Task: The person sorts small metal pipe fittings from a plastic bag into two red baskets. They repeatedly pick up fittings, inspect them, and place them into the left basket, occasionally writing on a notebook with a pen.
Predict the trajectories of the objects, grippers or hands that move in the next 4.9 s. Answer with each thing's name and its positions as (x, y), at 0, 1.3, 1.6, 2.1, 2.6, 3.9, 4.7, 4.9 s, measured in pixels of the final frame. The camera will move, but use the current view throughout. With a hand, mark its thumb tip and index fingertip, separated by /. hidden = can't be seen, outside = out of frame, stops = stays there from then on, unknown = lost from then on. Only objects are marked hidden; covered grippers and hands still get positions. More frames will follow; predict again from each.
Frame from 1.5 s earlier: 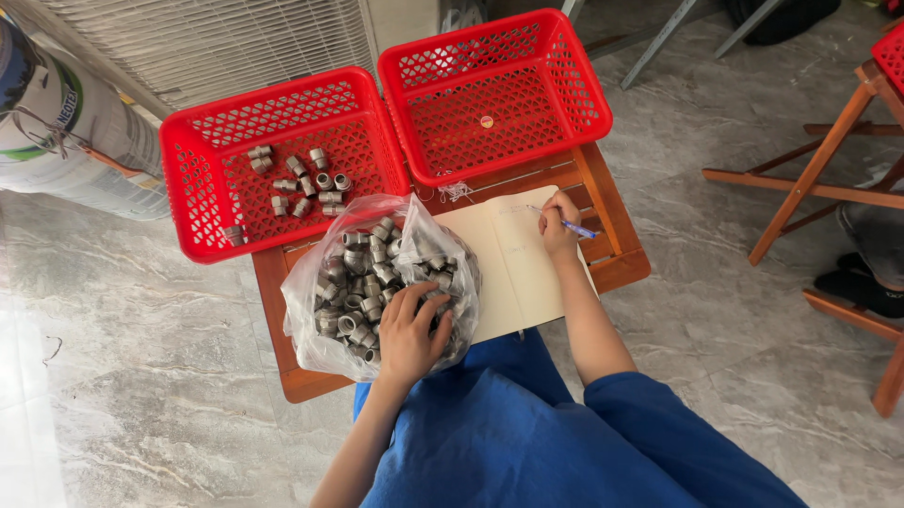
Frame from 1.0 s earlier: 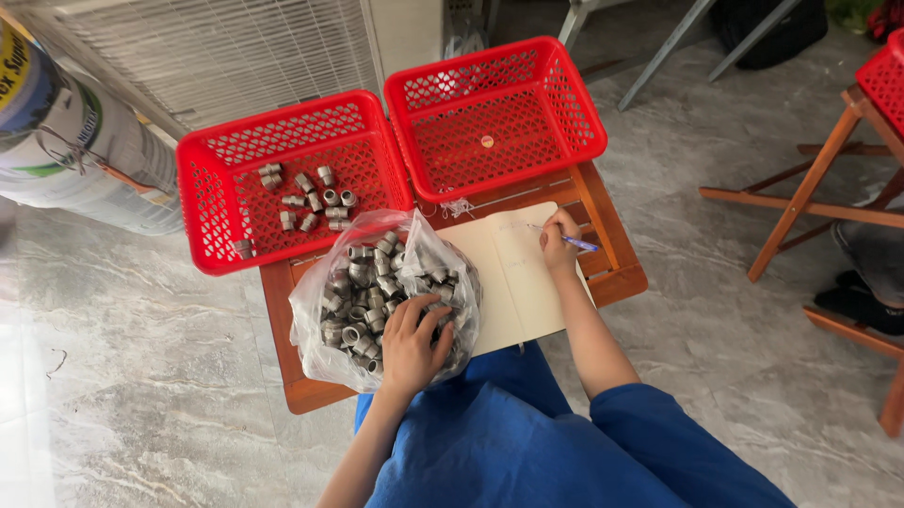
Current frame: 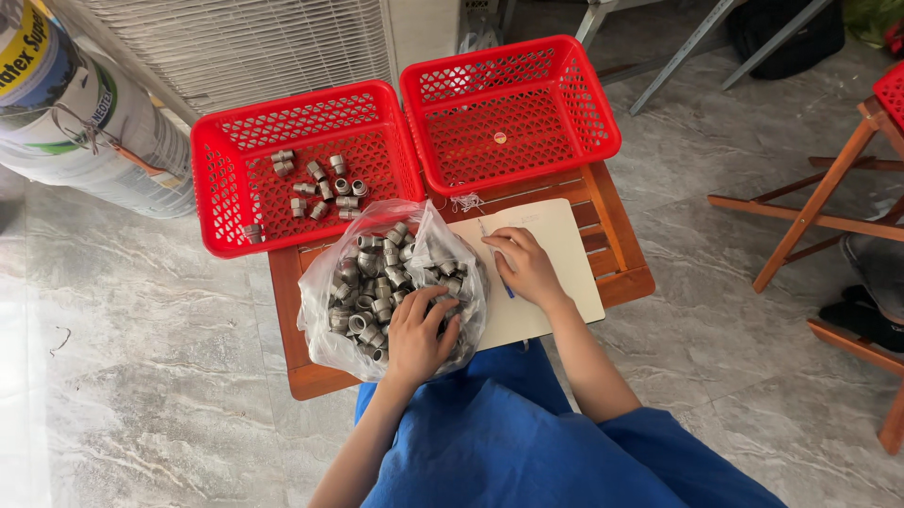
threaded metal pipe fitting: hidden hidden (397, 240) (438, 304) (447, 314) (455, 345) stops
left hand: (455, 314)/(454, 304) (404, 245)/(391, 231) (409, 253)/(392, 227) (440, 325)/(416, 290) (446, 328)/(427, 300) (464, 360)/(450, 317) (453, 364)/(440, 335) (447, 357)/(435, 350)
right hand: (497, 253)/(484, 242) (523, 290)/(508, 288) (518, 293)/(502, 291) (447, 317)/(444, 278) (454, 324)/(450, 291) (454, 349)/(444, 320) (458, 359)/(465, 328) (464, 353)/(470, 332)

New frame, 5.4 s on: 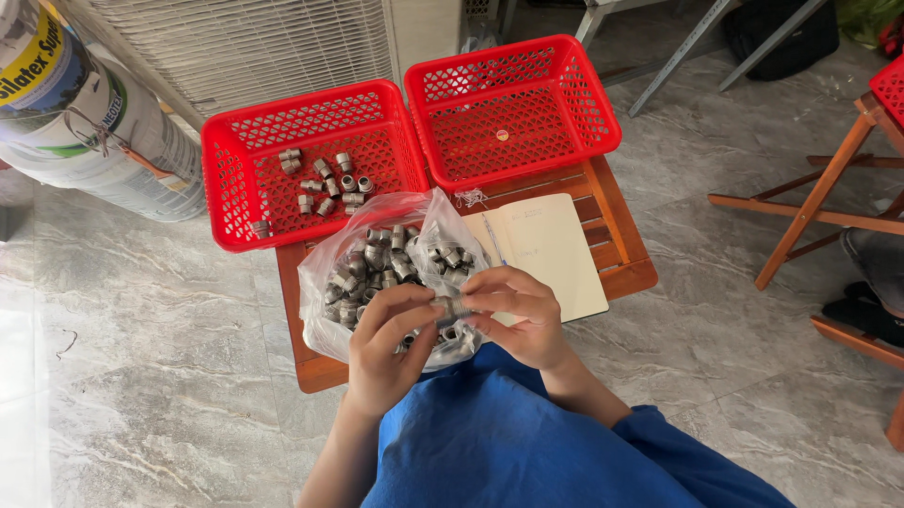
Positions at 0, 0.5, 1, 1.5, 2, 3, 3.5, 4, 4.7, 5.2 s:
blue and clear ballpoint pen: (496, 247) (496, 247) (496, 247) (496, 247) (496, 247) (665, 199) (578, 217) (575, 223) (569, 224) (590, 217)
threaded metal pipe fitting: (449, 308) (450, 323) (451, 320) (266, 161) (275, 168) (292, 180) stops
left hand: (436, 316)/(442, 303) (431, 319)/(442, 329) (442, 333)/(436, 307) (267, 175)/(251, 148) (294, 154)/(269, 117) (447, 310)/(447, 290) stops
right hand: (464, 318)/(459, 298) (462, 325)/(463, 326) (463, 330)/(463, 302) (561, 271)/(573, 237) (576, 245)/(588, 222) (626, 184)/(654, 143) (561, 203)/(554, 195) (559, 213)/(553, 215) (555, 217)/(547, 220) (568, 211)/(561, 210)

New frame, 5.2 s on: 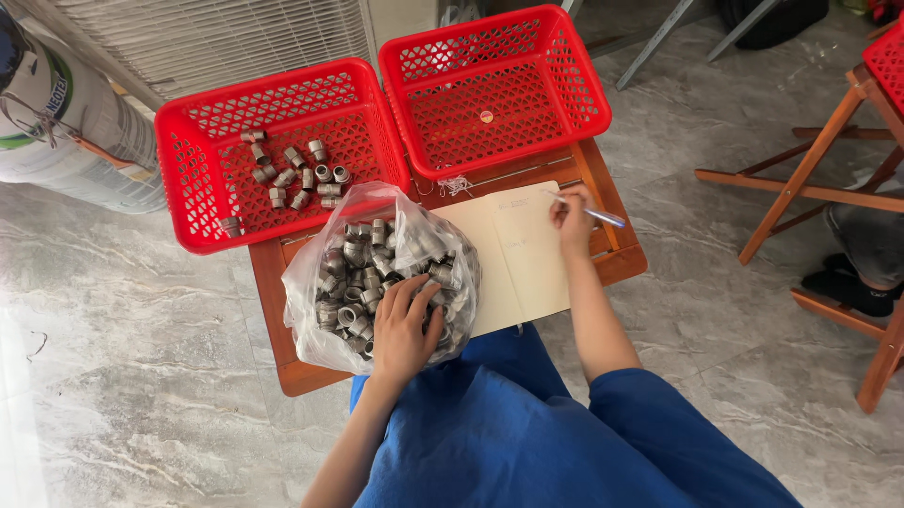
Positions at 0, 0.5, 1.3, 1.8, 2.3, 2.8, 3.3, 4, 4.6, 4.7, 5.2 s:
blue and clear ballpoint pen: (586, 210) (496, 249) (472, 260) stops
hex metal pipe fitting: hidden hidden hidden (365, 273) (424, 302) (439, 319) (442, 324) (436, 350) (441, 336) (442, 339) (433, 327)
left hand: (436, 306)/(437, 287) (438, 306)/(437, 286) (344, 288)/(329, 265) (372, 285)/(363, 262) (428, 321)/(402, 285) (440, 335)/(424, 305) (445, 341)/(427, 311) (452, 349)/(442, 328) (438, 342)/(432, 319) (441, 337)/(438, 316) (430, 335)/(427, 312)
right hand: (561, 198)/(553, 197) (496, 233)/(481, 224) (493, 290)/(483, 276) (437, 314)/(426, 301) (429, 317)/(429, 288) (444, 331)/(449, 296) (452, 337)/(453, 302) (433, 340)/(427, 316) (446, 349)/(445, 323) (440, 359)/(441, 333) (439, 344)/(442, 319)

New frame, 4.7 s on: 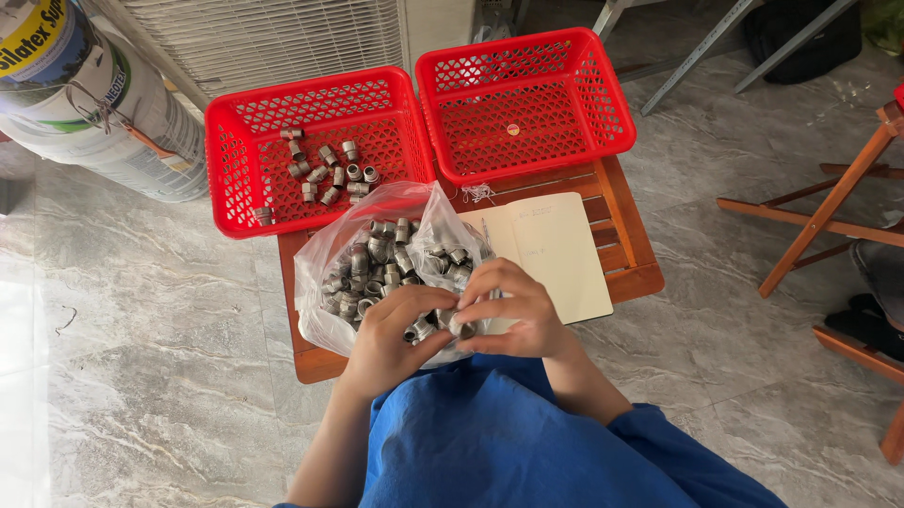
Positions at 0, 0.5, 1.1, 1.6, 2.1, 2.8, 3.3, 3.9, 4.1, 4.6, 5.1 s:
blue and clear ballpoint pen: (490, 246) (490, 246) (490, 246) (490, 246) (490, 246) (490, 246) (490, 246) (497, 264) (497, 279) (513, 293) (633, 227)
hex metal pipe fitting: (456, 325) (448, 312) (456, 316) (452, 313) (456, 310) (254, 185) (259, 144) stops
left hand: (454, 327)/(453, 306) (444, 323)/(443, 299) (450, 330)/(439, 309) (448, 325)/(434, 322) (452, 331)/(437, 301) (262, 191)/(243, 164) (347, 240)/(341, 215) (453, 316)/(457, 304) stops
right hand: (452, 346)/(455, 321) (451, 332)/(457, 307) (464, 323)/(465, 305) (462, 303)/(465, 313) (464, 316)/(465, 294) (513, 286)/(506, 278) (499, 257)/(509, 239) (499, 261)/(487, 245) (499, 299)/(492, 257) (507, 317)/(505, 270) (582, 279)/(621, 228)

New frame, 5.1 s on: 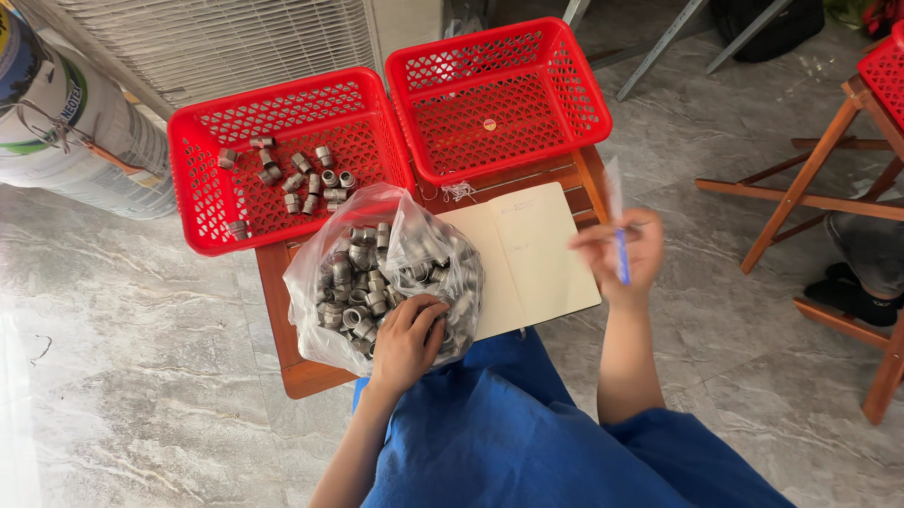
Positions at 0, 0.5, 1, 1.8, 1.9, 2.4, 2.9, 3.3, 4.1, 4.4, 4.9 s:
blue and clear ballpoint pen: (619, 230) (579, 203) (575, 218) (571, 219) (571, 220) (587, 223) (510, 251) (498, 256) (488, 248) stops
threaded metal pipe fitting: hidden hidden hidden hidden hidden hidden hidden hidden hidden (393, 282) (430, 295)
left hand: (441, 317)/(446, 308) (439, 314)/(445, 308) (439, 313)/(445, 308) (437, 311)/(445, 307) (437, 312)/(445, 308) (437, 312)/(445, 309) (438, 313)/(445, 308) (438, 321)/(442, 309) (383, 310)/(372, 305) (394, 295)/(385, 292) (429, 314)/(415, 290)
right hand: (570, 273)/(605, 219) (558, 196)/(569, 182) (560, 211)/(564, 213) (557, 215)/(558, 218) (557, 216)/(558, 219) (565, 213)/(566, 216) (510, 237)/(491, 226) (511, 250)/(485, 242) (486, 304)/(470, 303) (458, 287)/(442, 274) (441, 308)/(444, 272)

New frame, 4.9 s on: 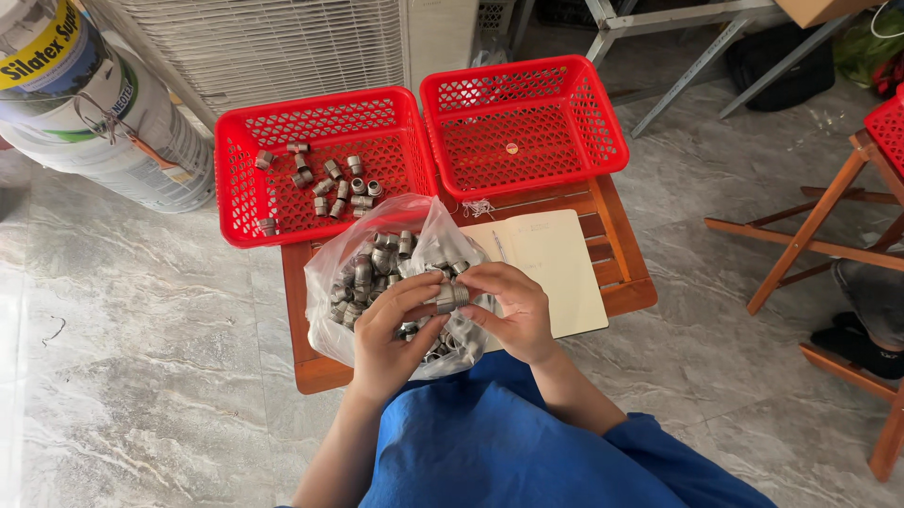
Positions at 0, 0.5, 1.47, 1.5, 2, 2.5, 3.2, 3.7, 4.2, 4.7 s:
threaded metal pipe fitting: (451, 296) (452, 299) (456, 314) (456, 312) (457, 303) (453, 318) (461, 316) (462, 311) (457, 304) (453, 311)
left hand: (449, 313)/(439, 289) (443, 314)/(439, 288) (457, 332)/(444, 305) (458, 332)/(443, 302) (448, 317)/(445, 296) (461, 329)/(436, 292) (458, 323)/(452, 299) (460, 322)/(454, 299) (448, 318)/(444, 296) (450, 323)/(436, 302)
right hand: (459, 311)/(464, 276) (460, 312)/(462, 279) (462, 328)/(466, 305) (462, 326)/(464, 302) (463, 314)/(464, 288) (457, 322)/(453, 290) (477, 322)/(473, 295) (474, 327)/(471, 300) (472, 309)/(465, 283) (467, 319)/(458, 297)

